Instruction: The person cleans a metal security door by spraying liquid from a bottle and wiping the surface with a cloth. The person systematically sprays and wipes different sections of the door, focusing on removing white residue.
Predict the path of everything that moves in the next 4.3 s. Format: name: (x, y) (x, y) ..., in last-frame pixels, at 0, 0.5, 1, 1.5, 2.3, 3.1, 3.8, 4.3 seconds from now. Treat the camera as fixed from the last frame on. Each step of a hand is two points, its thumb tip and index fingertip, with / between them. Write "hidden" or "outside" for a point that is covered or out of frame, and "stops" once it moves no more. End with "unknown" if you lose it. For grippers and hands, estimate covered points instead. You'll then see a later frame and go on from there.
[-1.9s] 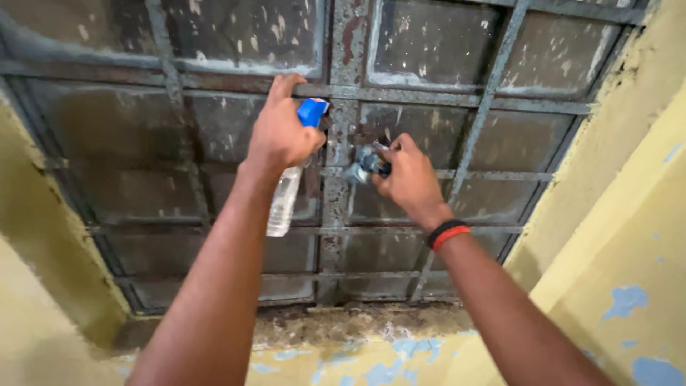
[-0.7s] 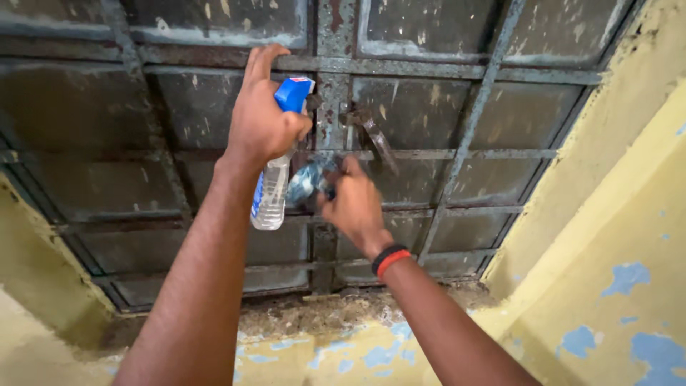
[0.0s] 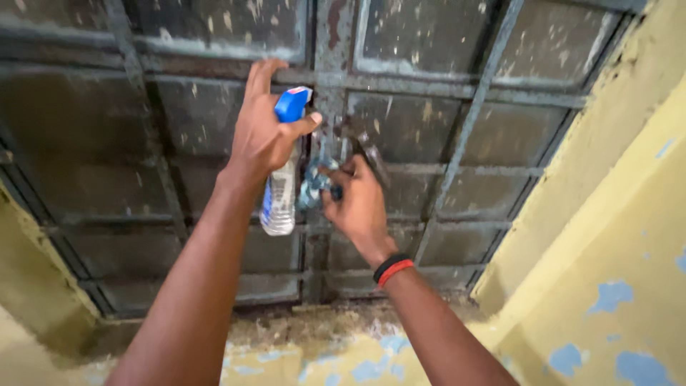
clear spray bottle with blue nozzle: (283, 172) (266, 194) (255, 211) (233, 206) (211, 213) (231, 231) (225, 234) (220, 220)
blue and white patterned cloth: (318, 182) (340, 185) (378, 146) (373, 148) (382, 123) (278, 161) (299, 210) (275, 162)
left hand: (315, 121)/(296, 111) (277, 135)/(288, 150) (288, 168)/(283, 176) (270, 160)/(253, 167) (245, 169)/(237, 141) (249, 176)/(242, 167) (245, 175)/(249, 181) (242, 184)/(240, 163)
right hand: (328, 196)/(325, 172) (353, 194)/(353, 171) (396, 146)/(401, 128) (391, 145)/(398, 128) (388, 131)/(392, 111) (292, 174)/(290, 153) (299, 228)/(296, 204) (300, 171)/(290, 141)

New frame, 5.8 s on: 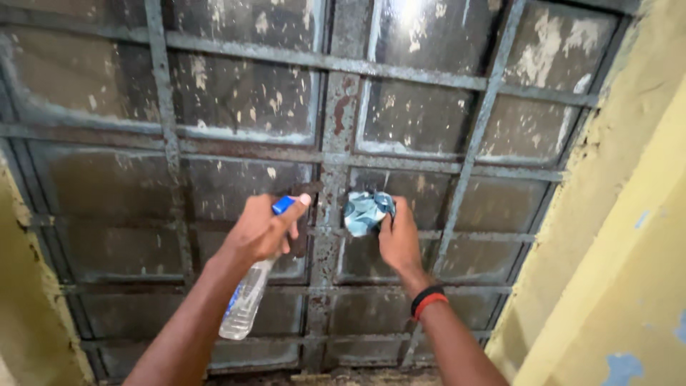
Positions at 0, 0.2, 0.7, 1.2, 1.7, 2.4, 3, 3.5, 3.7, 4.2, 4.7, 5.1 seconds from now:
clear spray bottle with blue nozzle: (255, 274) (264, 271) (260, 264) (261, 284) (266, 284) (251, 319) (237, 339) (238, 362) (237, 371) (245, 371) (249, 353) (248, 367)
blue and white patterned cloth: (368, 212) (367, 215) (363, 213) (351, 205) (311, 246) (302, 235) (315, 242) (335, 254) (354, 259) (347, 296) (304, 285) (288, 315)
left hand: (307, 200)/(287, 237) (318, 212)/(292, 237) (320, 206)/(288, 212) (298, 241)/(287, 233) (285, 238)/(273, 238) (265, 251)/(259, 256) (278, 276)/(264, 291) (287, 309)/(276, 295) (286, 321)/(267, 313) (282, 317)/(272, 317) (270, 299)/(270, 284) (267, 310)/(265, 289)
right hand: (388, 213)/(389, 200) (386, 214)/(387, 202) (382, 216)/(387, 201) (360, 217)/(366, 198) (323, 262)/(323, 235) (310, 248)/(316, 222) (316, 253)/(323, 233) (348, 260)/(355, 242) (356, 263)/(364, 244) (356, 298)/(364, 284) (316, 294)/(323, 286) (308, 332)/(306, 315)

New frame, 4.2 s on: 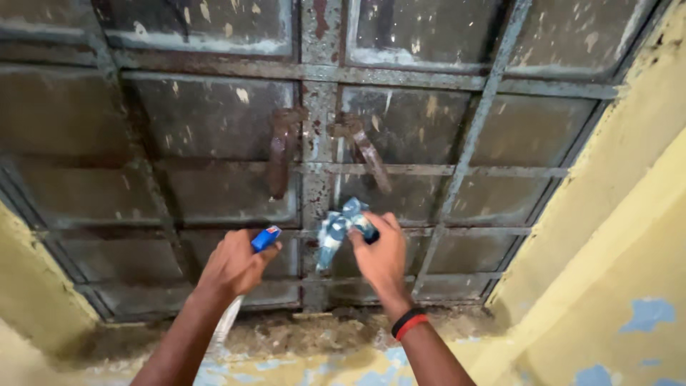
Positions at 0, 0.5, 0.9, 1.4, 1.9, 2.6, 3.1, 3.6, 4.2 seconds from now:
clear spray bottle with blue nozzle: (235, 300) (236, 284) (235, 298) (228, 305) (233, 311) (294, 345) (321, 313) (239, 330) (140, 331)
blue and white patterned cloth: (343, 228) (293, 217) (279, 247) (290, 254) (302, 269) (411, 307) (390, 298) (286, 276) (228, 270)
left hand: (273, 249)/(263, 248) (256, 231)/(257, 214) (252, 242)/(250, 220) (255, 254)/(261, 234) (258, 260)/(261, 232) (346, 325)/(335, 318) (341, 317)/(324, 313) (271, 301)/(258, 294) (180, 298)/(166, 287)
right hand: (353, 232)/(363, 216) (307, 227)/(315, 218) (301, 264)/(298, 247) (314, 279)/(309, 264) (322, 287)/(324, 278) (425, 309)/(424, 312) (404, 298)/(410, 297) (290, 279)/(296, 278) (224, 276)/(233, 272)

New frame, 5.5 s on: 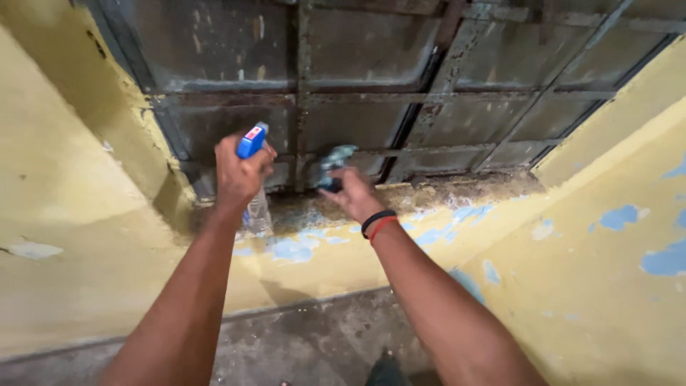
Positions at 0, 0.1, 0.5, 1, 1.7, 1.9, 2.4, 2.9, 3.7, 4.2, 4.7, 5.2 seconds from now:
clear spray bottle with blue nozzle: (255, 189) (281, 184) (395, 170) (437, 192) (498, 149) (479, 159) (494, 162) (487, 166) outside outside (487, 45) (375, 143)
blue and white patterned cloth: (334, 168) (335, 166) (477, 146) (508, 170) (618, 88) (634, 69) (532, 136) (522, 138) outside outside (579, 4) (502, 82)
left hand: (265, 153)/(267, 152) (285, 148)/(290, 146) (419, 128)/(412, 118) (483, 176)/(470, 170) (535, 141)/(518, 137) (519, 151)/(501, 146) (522, 141)/(509, 133) (518, 130)/(502, 124) outside outside outside (412, 100)/(395, 87)
right hand: (338, 172)/(338, 167) (342, 171)/(343, 166) (491, 150)/(497, 148) (526, 168)/(532, 166) (635, 92)/(656, 79) (639, 76)/(662, 60) (533, 151)/(544, 150) (523, 151)/(535, 143) outside outside (605, 4)/outside (506, 87)/(522, 75)

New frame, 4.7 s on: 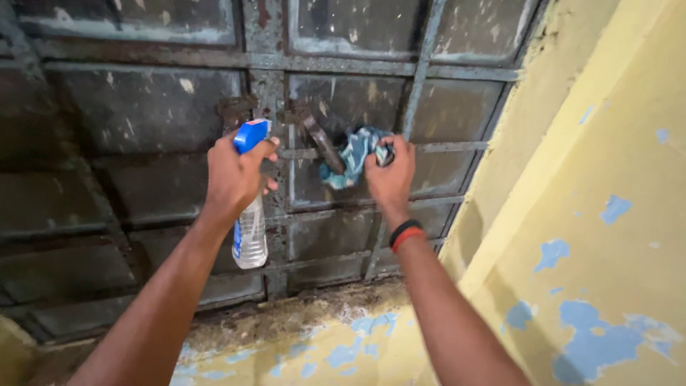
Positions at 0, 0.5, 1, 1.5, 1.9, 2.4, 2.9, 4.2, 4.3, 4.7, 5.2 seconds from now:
clear spray bottle with blue nozzle: (251, 203) (192, 289) (208, 268) (217, 289) (217, 290) (215, 291) (229, 293) (224, 291) (214, 294) (299, 291) (384, 248)
blue and white patterned cloth: (356, 157) (332, 213) (291, 199) (282, 231) (274, 221) (275, 229) (254, 252) (317, 222) (351, 217) (432, 216) (444, 234)
left hand: (273, 140)/(270, 142) (230, 243)/(218, 231) (237, 223)/(227, 212) (240, 247)/(237, 214) (233, 247)/(230, 213) (232, 248)/(231, 217) (244, 250)/(238, 228) (228, 250)/(225, 219) (228, 244)/(219, 216) (325, 251)/(316, 231) (402, 251)/(395, 235)
right hand: (375, 155)/(384, 144) (337, 216)/(346, 206) (296, 201)/(312, 187) (285, 235)/(292, 222) (280, 229)/(277, 213) (286, 230)/(283, 214) (263, 262)/(252, 246) (329, 226)/(330, 212) (359, 220)/(359, 208) (441, 218)/(438, 207) (455, 228)/(449, 219)

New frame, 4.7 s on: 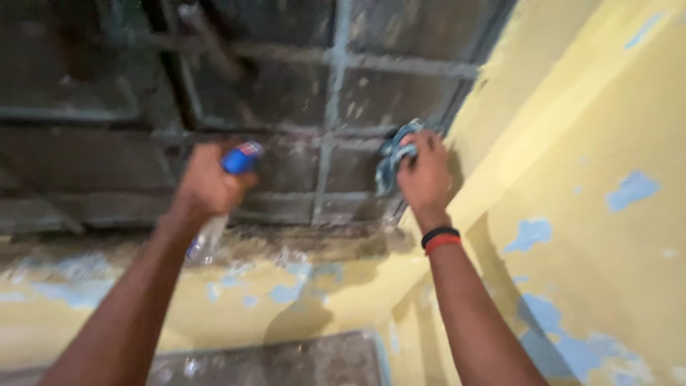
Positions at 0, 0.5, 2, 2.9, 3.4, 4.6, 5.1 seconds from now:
clear spray bottle with blue nozzle: (217, 218) (326, 185) (305, 202) (302, 210) (277, 227) (270, 233) (224, 246)
blue and white patterned cloth: (398, 155) (408, 178) (370, 158) (406, 195) (329, 212) (393, 225) (338, 196)
left hand: (253, 178)/(248, 154) (346, 191)/(345, 171) (326, 165)/(311, 154) (321, 168)/(311, 159) (307, 173)/(298, 182) (308, 223)/(297, 213) (251, 217)/(237, 207)
right hand: (409, 159)/(407, 145) (423, 173)/(418, 162) (363, 171)/(370, 154) (407, 200)/(420, 191) (328, 224)/(334, 204) (390, 230)/(406, 216) (343, 199)/(354, 191)

